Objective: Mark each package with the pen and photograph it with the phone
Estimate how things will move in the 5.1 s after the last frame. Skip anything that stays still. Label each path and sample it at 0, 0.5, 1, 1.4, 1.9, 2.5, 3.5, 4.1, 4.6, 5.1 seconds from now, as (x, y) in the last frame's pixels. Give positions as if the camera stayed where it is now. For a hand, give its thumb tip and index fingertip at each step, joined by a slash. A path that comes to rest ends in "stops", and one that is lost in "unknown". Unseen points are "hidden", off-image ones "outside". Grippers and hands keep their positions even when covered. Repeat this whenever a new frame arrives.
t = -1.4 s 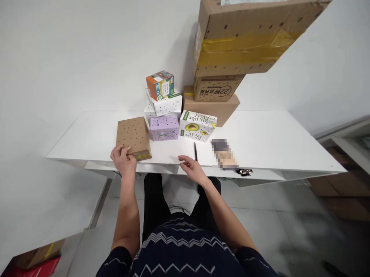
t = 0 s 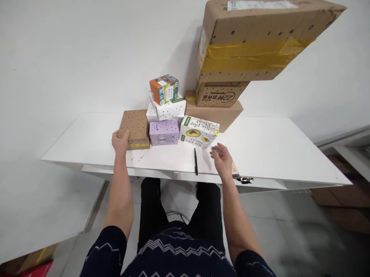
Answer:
purple dotted box: (164, 132) (164, 132) (164, 132) (164, 132) (167, 133) (154, 148) (168, 158) (168, 160) (167, 160) (170, 156)
left hand: (128, 132)/(120, 131) (131, 132)/(123, 130) (133, 131)/(123, 127) (173, 140)/(164, 128) (166, 141)/(161, 122) (151, 157)/(148, 138) (155, 160)/(156, 155) (150, 160)/(155, 162) (148, 163)/(155, 158) (147, 163)/(155, 155)

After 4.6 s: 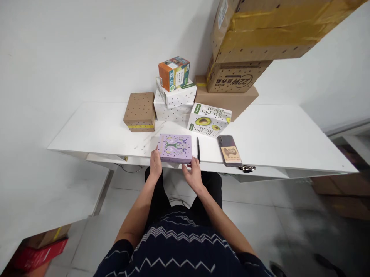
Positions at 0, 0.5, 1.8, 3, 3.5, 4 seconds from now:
black pen: (198, 149) (198, 149) (198, 149) (216, 148) (196, 141) (192, 140)
left hand: (155, 150)/(161, 147) (155, 150)/(162, 143) (160, 149)/(165, 144) (168, 152)/(167, 146) (176, 154)/(178, 152) (176, 155)/(178, 152)
right hand: (184, 164)/(186, 155) (192, 155)/(194, 146) (190, 151)/(191, 143) (216, 148)/(211, 144) (190, 137)/(186, 136) (181, 140)/(181, 144)

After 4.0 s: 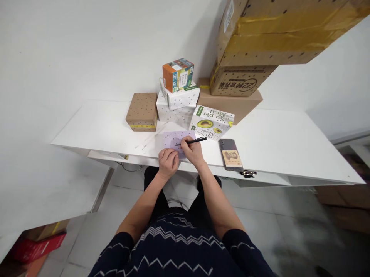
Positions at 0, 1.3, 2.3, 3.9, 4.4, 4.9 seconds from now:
black pen: (193, 142) (199, 154) (196, 158) stops
smartphone with gray and tan back: (231, 155) (231, 155) (229, 155) (179, 166) (177, 166) (183, 166)
right hand: (182, 141)/(182, 145) (201, 151)/(195, 145) (222, 158)/(236, 152) (188, 158)/(174, 157) (186, 158)/(171, 155) (191, 159)/(176, 157)

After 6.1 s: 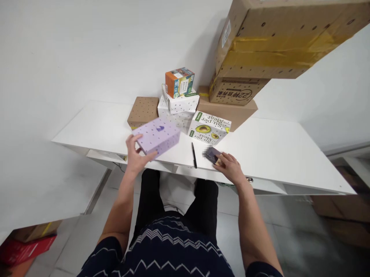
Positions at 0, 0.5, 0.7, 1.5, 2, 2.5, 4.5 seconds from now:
purple dotted box: (157, 137) (139, 103) stops
white Super Meal avocado box: (209, 129) (209, 129) (209, 129) (176, 151) (169, 155) (172, 156) (174, 168)
left hand: (156, 153)/(142, 136) (150, 112)/(128, 105) (152, 123)/(138, 115) (161, 155)/(164, 151) (162, 161)/(157, 153) (164, 166)/(155, 151) (155, 170)/(157, 165)
right hand: (215, 164)/(216, 156) (218, 155)/(224, 146) (218, 141)/(233, 131) (182, 165)/(179, 153) (186, 174)/(185, 168) (184, 169)/(184, 159) unknown

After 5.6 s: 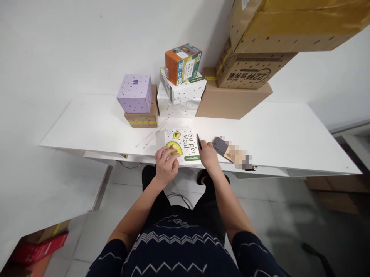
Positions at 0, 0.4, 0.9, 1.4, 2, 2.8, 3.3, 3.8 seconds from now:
black pen: (199, 145) (205, 146) (217, 142) (206, 142) (197, 142) (201, 142) (198, 145) (198, 145)
left hand: (174, 158)/(179, 156) (178, 159)/(183, 154) (187, 156)/(189, 151) stops
right hand: (200, 148)/(200, 143) (206, 146)/(201, 143) (207, 133)/(205, 135) (190, 137)/(190, 139) (188, 137)/(187, 139) (197, 143)/(199, 145) (219, 154)/(228, 143) (222, 165)/(233, 151)

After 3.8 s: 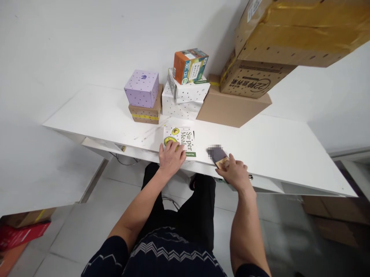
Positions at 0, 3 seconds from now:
white Super Meal avocado box: (179, 142) (173, 136)
smartphone with gray and tan back: (221, 161) (189, 159)
right hand: (217, 169)/(230, 156) (200, 153)/(180, 149)

